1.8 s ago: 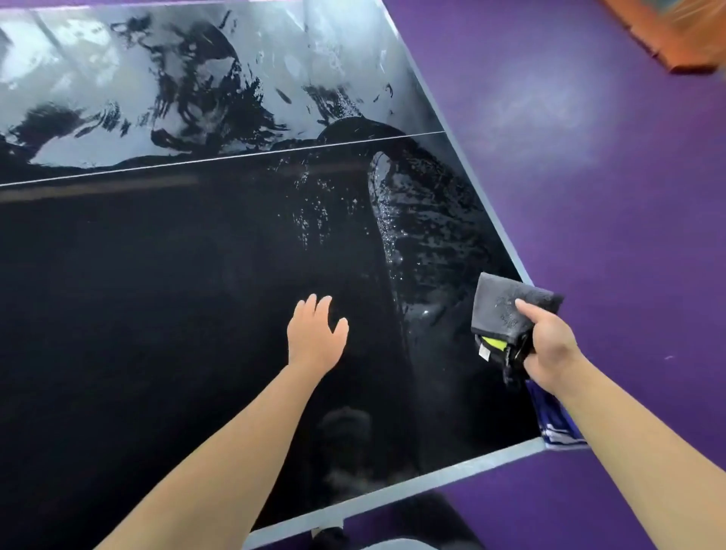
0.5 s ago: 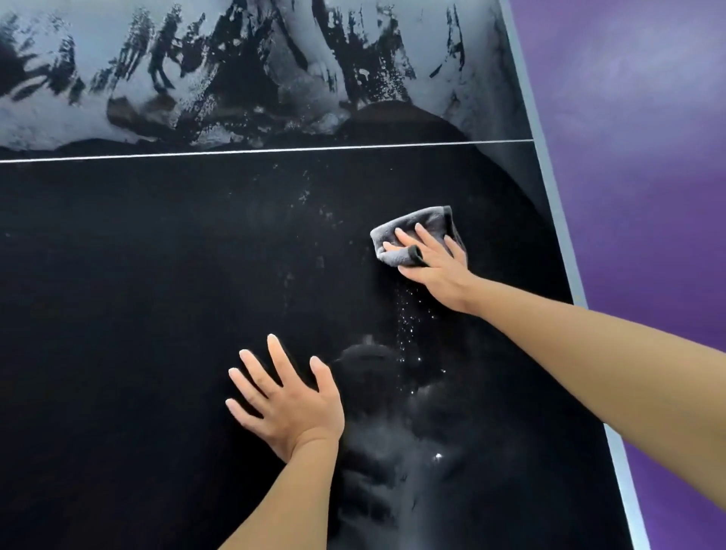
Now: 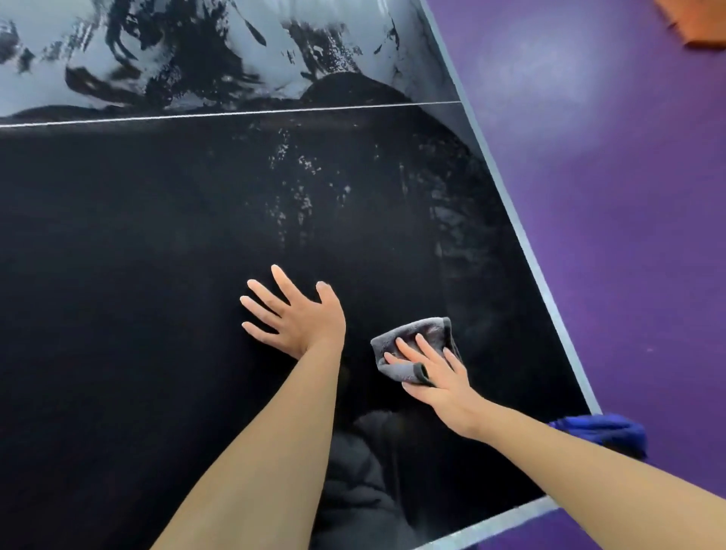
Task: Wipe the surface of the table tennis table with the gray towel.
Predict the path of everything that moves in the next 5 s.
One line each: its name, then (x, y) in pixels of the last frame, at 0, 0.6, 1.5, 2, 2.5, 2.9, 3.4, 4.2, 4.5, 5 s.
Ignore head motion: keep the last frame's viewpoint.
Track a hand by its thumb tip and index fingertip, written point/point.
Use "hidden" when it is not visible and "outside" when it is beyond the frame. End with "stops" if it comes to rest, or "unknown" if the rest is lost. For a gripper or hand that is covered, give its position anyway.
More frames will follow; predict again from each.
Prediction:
gray towel with yellow-green lining: (414, 348) outside outside outside outside outside (580, 161) (388, 125) (402, 219) (464, 450)
left hand: (320, 286)/(274, 272) (327, 446)/(331, 423) outside outside outside (720, 248)/(674, 239) (551, 280)/(509, 289) (511, 299)/(484, 337) (545, 332)/(521, 371) (641, 448)/(647, 546)
right hand: (401, 381)/(386, 351) outside outside outside outside outside/(681, 181) (587, 142)/(567, 150) (415, 132)/(397, 133) (427, 216)/(414, 223) (492, 439)/(466, 439)

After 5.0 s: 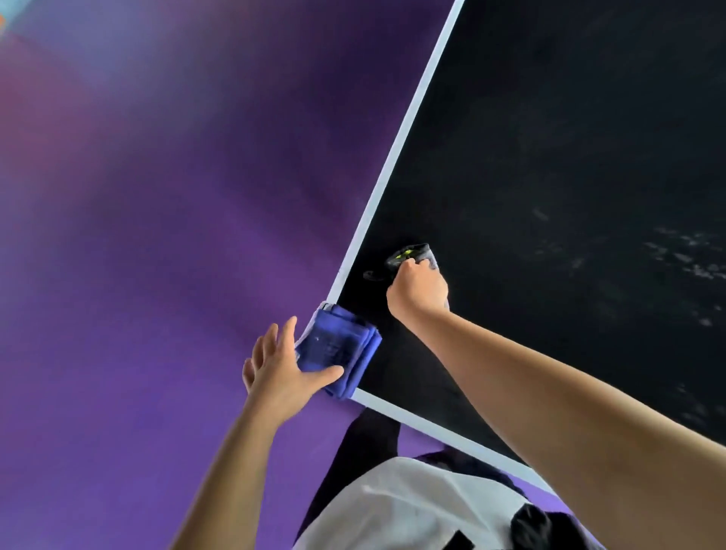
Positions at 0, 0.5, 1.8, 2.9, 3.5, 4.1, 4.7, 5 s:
gray towel with yellow-green lining: (412, 259) (418, 269) outside (646, 411) outside (562, 446) outside (614, 424)
left hand: (340, 364)/(291, 315) (352, 311)/(341, 279) (554, 455)/(563, 391) (514, 307)/(504, 324) (494, 289)/(503, 257) stops
right hand: (405, 282)/(412, 271) (423, 263)/(422, 259) outside (614, 423)/(613, 392) outside (580, 469)/(577, 446) (661, 438)/outside (549, 400)/(622, 407)

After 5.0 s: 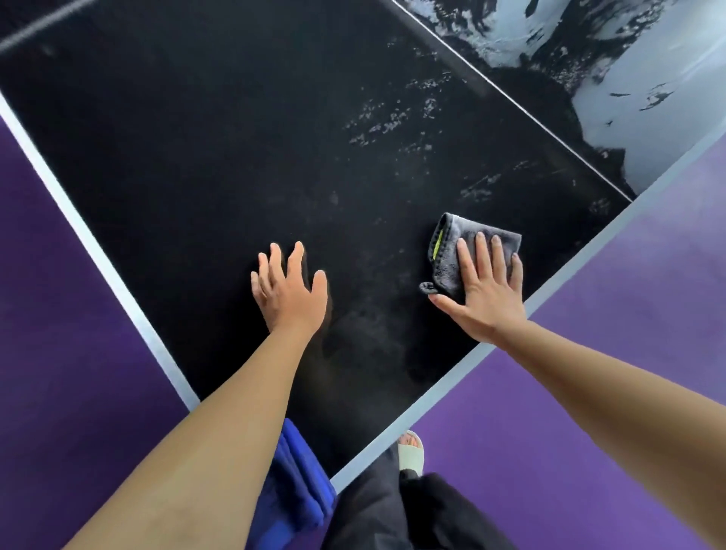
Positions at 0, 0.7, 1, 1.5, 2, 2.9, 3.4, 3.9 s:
gray towel with yellow-green lining: (472, 256) (443, 299) (409, 305) (240, 471) (373, 363) (374, 496) (533, 504) (700, 504)
stack of folded blue towels: (293, 488) (275, 495) (273, 492) outside outside outside (266, 464) outside
left hand: (318, 273)/(297, 248) (293, 502)/(264, 501) (293, 497)/(259, 494) outside outside outside (268, 480)/(223, 464) (672, 520)/(626, 489)
right hand: (433, 292)/(463, 241) (409, 333)/(430, 285) (372, 340)/(395, 290) (255, 515)/(234, 484) (407, 386)/(392, 355) (379, 483)/(359, 473) (569, 501)/(536, 464) outside/(679, 481)

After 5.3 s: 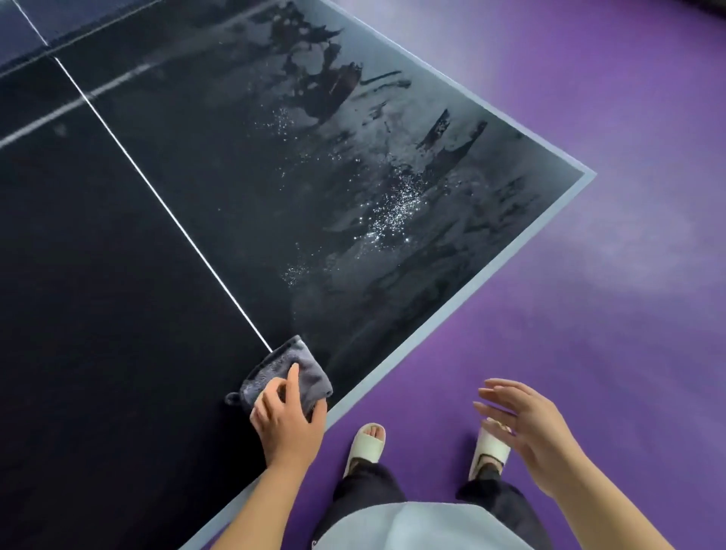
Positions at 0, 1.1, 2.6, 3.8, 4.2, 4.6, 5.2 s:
gray towel with yellow-green lining: (287, 378) (574, 146) (325, 376) (363, 240) (420, 201) (541, 134) (616, 111)
left hand: (323, 409)/(296, 376) (618, 134)/(579, 139) (338, 367)/(329, 378) (391, 227)/(362, 226) (446, 194)/(420, 187) (571, 132)/(544, 125) (604, 97)/(608, 107)
right hand: (497, 396)/(484, 389) (652, 182)/(648, 184) (507, 198)/(491, 194) (506, 244)/(488, 215) (559, 224)/(541, 192) (639, 179)/(627, 161) (641, 69)/(602, 91)

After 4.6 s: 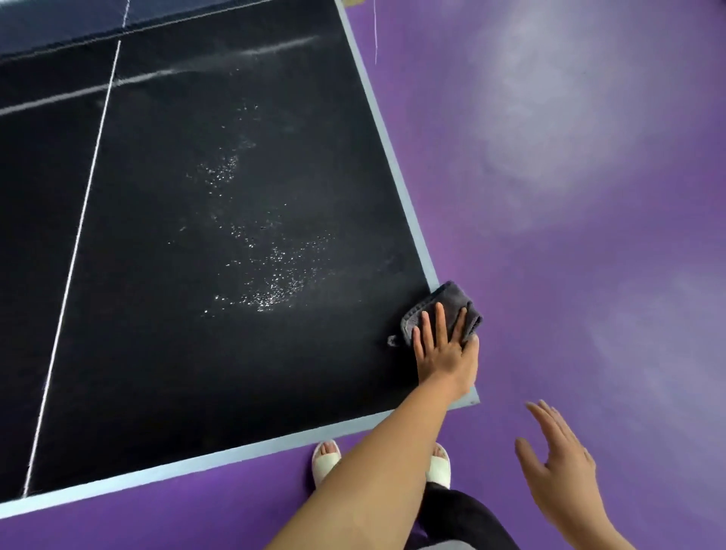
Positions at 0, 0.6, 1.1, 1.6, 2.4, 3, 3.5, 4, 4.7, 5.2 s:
gray towel with yellow-green lining: (439, 316) (443, 371) (165, 357) (54, 374) (169, 302) (399, 254) (492, 267) (265, 283) (211, 350) (583, 354)
left hand: (470, 334)/(451, 306) (433, 347)/(456, 354) (145, 346)/(167, 349) (65, 365)/(66, 362) (194, 291)/(177, 273) (428, 260)/(416, 236) (472, 245)/(492, 264) (240, 265)/(269, 260) (245, 339)/(230, 319) (557, 317)/(571, 347)
right hand: (516, 445)/(523, 408) (476, 345)/(468, 327) (268, 351)/(277, 339) (281, 362)/(304, 326) (306, 352)/(323, 319) (364, 358)/(368, 341) (366, 382)/(372, 361) (364, 358)/(366, 327) (362, 396)/(370, 364) (628, 375)/(644, 351)

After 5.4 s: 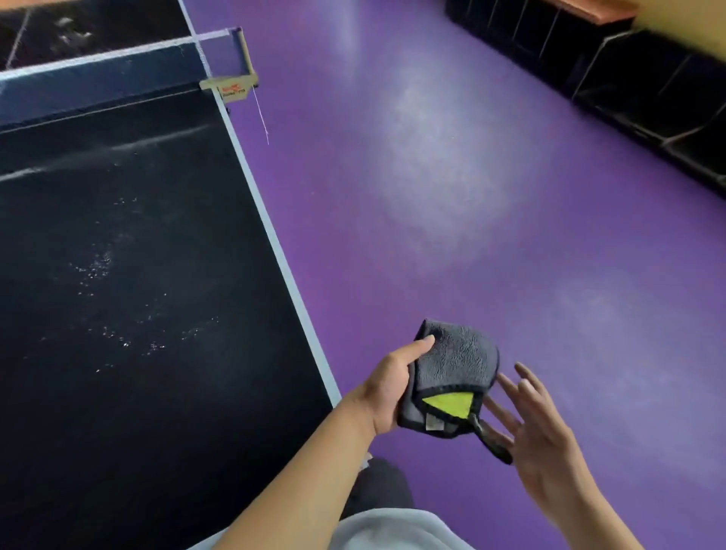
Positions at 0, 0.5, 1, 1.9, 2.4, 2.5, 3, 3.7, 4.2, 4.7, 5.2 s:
gray towel with yellow-green lining: (449, 376) (438, 276) (456, 171) (237, 193) (38, 242) outside outside outside outside (156, 313) (288, 281)
left hand: (437, 342)/(461, 361) (454, 269)/(453, 274) (433, 172)/(429, 164) (203, 329)/(186, 348) (141, 397)/(119, 435) (144, 399)/(122, 436) (144, 397)/(123, 437) (141, 396)/(126, 437) (147, 400)/(127, 438) (144, 399)/(123, 437) (170, 386)/(137, 408)
right hand: (512, 386)/(507, 363) (497, 273)/(495, 267) (460, 141)/(466, 165) (214, 188)/(217, 200) (3, 236)/(11, 243) outside outside outside (4, 352)/outside (177, 318)/(166, 330) (293, 278)/(303, 277)

